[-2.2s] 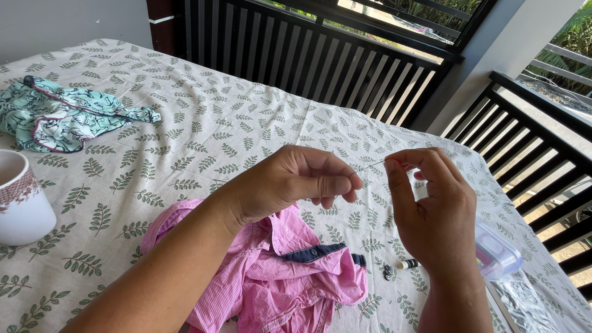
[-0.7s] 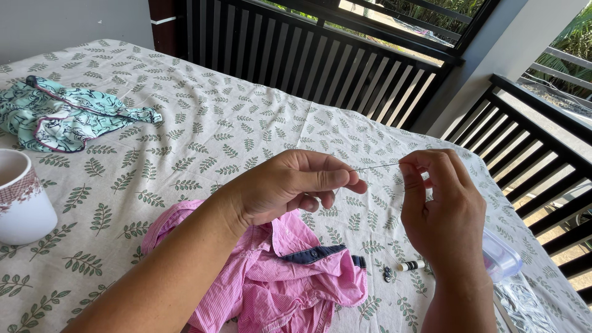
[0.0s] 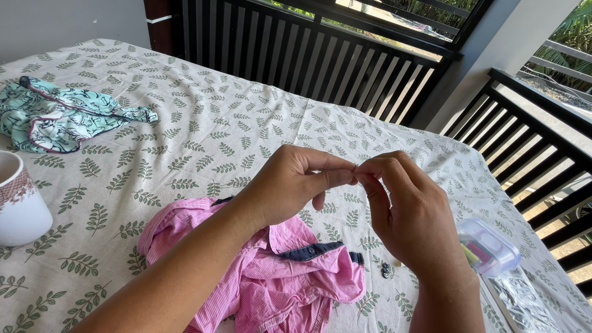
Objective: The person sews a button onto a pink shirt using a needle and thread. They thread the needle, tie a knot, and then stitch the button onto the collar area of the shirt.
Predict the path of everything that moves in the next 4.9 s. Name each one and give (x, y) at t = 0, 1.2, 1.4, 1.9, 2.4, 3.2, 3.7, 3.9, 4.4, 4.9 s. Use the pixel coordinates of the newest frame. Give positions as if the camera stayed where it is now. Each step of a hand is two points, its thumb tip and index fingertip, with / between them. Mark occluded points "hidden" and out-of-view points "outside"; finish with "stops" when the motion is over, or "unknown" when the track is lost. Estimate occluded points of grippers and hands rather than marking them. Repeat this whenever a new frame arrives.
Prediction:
needle with black thread: (355, 170) (349, 185) (349, 184) (347, 175) (346, 177) (349, 171) (345, 171) (345, 175) (338, 176) (352, 168)
left hand: (351, 176)/(357, 174) (346, 191)/(349, 195) (346, 189)/(351, 195) (337, 177)/(345, 183) (345, 183)/(342, 184) (340, 174)/(345, 177) (331, 174)/(337, 179) (332, 177)/(337, 182) (334, 181)/(334, 185) (348, 176)/(344, 173)
right hand: (360, 182)/(363, 175) (358, 192)/(356, 183) (358, 187)/(355, 182) (362, 178)/(350, 172) (352, 182)/(354, 178) (352, 185)/(351, 174) (352, 182)/(355, 171) (350, 180)/(353, 161) (345, 186)/(342, 172) (370, 177)/(359, 171)

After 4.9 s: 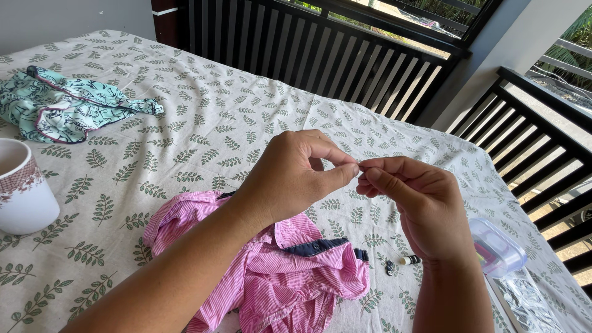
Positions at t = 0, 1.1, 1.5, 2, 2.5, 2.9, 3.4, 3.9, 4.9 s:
left hand: (355, 172)/(351, 169) (352, 163)/(351, 162) (347, 155)/(347, 154) (350, 163)/(350, 159) (352, 163)/(352, 160) (352, 166)/(351, 164) (357, 166)/(358, 154) (350, 160)/(352, 152) (352, 167)/(356, 158)
right hand: (377, 174)/(366, 168) (367, 164)/(373, 154) (365, 166)/(374, 152) (365, 164)/(368, 158) (366, 172)/(373, 158) (361, 170)/(367, 165) (376, 168)/(380, 168) (380, 168)/(377, 164) (382, 171)/(375, 167)

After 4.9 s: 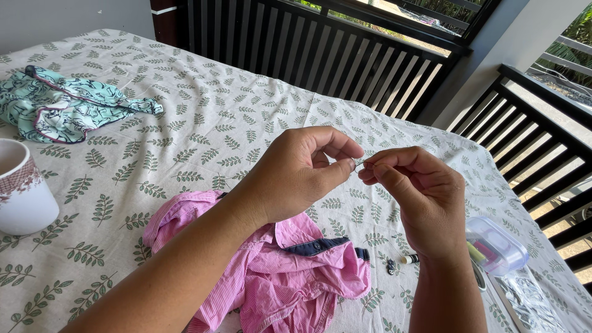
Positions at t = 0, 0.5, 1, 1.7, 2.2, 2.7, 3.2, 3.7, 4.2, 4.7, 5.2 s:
needle with black thread: (360, 164) (364, 164) (372, 164) (375, 171) (362, 164) (370, 166) (380, 165) (381, 158) (378, 165) (386, 170) (384, 166)
left hand: (352, 165)/(356, 156) (360, 168)/(356, 168) (367, 166)/(368, 171) (367, 177)/(368, 169) (351, 167)/(357, 158) (351, 191)/(363, 164) (366, 183)/(371, 170) (375, 167)/(369, 164) (378, 175)/(377, 169) (380, 177)/(379, 171) (378, 171)/(375, 165)
right hand: (383, 169)/(376, 165) (383, 168)/(376, 164) (383, 170)/(377, 165) (384, 170)/(380, 166) (389, 170)/(382, 165) (389, 169)/(384, 164) (391, 170)/(391, 170) (398, 167)/(397, 167) (396, 169)/(396, 169) stops

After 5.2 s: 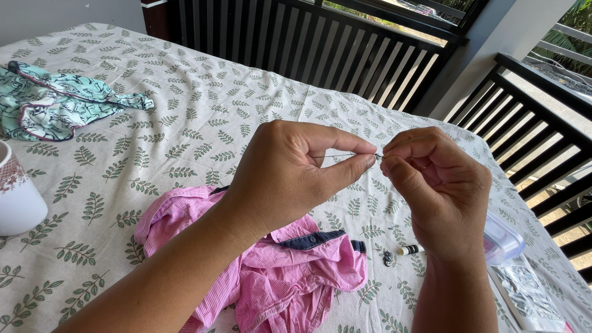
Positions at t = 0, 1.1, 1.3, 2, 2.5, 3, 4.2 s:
needle with black thread: (376, 155) (375, 156) (374, 156) (367, 156) (367, 156) (373, 154) (345, 192)
left hand: (369, 160)/(366, 155) (369, 159)/(372, 155) (368, 164)/(368, 157) (360, 177)/(358, 154) (357, 160)/(350, 158) (373, 178)/(367, 179) (280, 195)/(268, 203)
right hand: (390, 161)/(390, 161) (386, 162)/(387, 160) (387, 160)/(387, 159) (388, 160)/(388, 159) (391, 160)/(381, 165) (380, 140)/(354, 133) (476, 153)/(462, 138)

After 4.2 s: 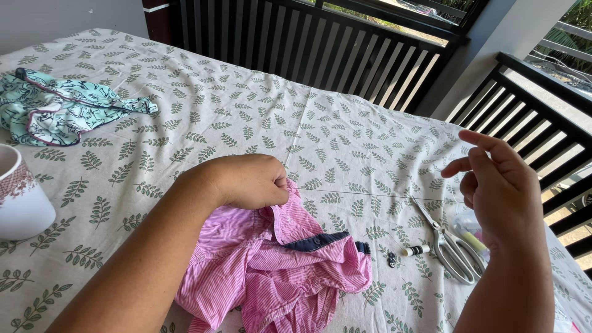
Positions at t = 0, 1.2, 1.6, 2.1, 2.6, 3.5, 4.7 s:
pink striped shirt: (271, 258) (271, 258) (268, 241) (274, 235) (267, 243) (275, 247) (232, 251)
needle with black thread: (347, 192) (290, 180) (289, 179) (288, 177) (287, 175) (293, 177) hidden
small dark button: (392, 260) (392, 260) (392, 260) (392, 260) (392, 260) (387, 259) (253, 187)
left hand: (282, 196)/(270, 204) (277, 191)/(280, 186) (271, 203)/(285, 189) (279, 179)/(279, 177) (276, 177)/(291, 169) (279, 193)/(290, 171) (259, 197)/(267, 175)
right hand: (480, 152)/(465, 137) (311, 227)/(303, 218) (323, 222)/(325, 217) (365, 204)/(367, 197) (322, 199)/(315, 193) (386, 256)/(390, 255) (285, 200)/(281, 189)

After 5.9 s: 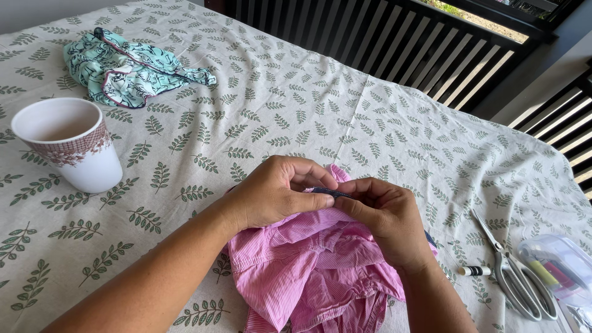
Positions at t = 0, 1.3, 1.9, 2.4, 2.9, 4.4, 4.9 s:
needle with black thread: hidden (352, 188) (359, 186) (357, 196) (353, 197) (352, 206) (349, 209)
left hand: (328, 203)/(333, 189) (335, 190)/(342, 182) (323, 187)/(336, 186) (333, 197)/(331, 202) (330, 196)/(329, 199) (342, 217)/(347, 207) (342, 218)/(347, 209)
right hand: (345, 202)/(340, 191) (373, 184)/(358, 185) (396, 181)/(384, 181) (392, 189)/(378, 188) (390, 192)/(375, 188) (362, 200)/(352, 198) (360, 205)/(349, 203)

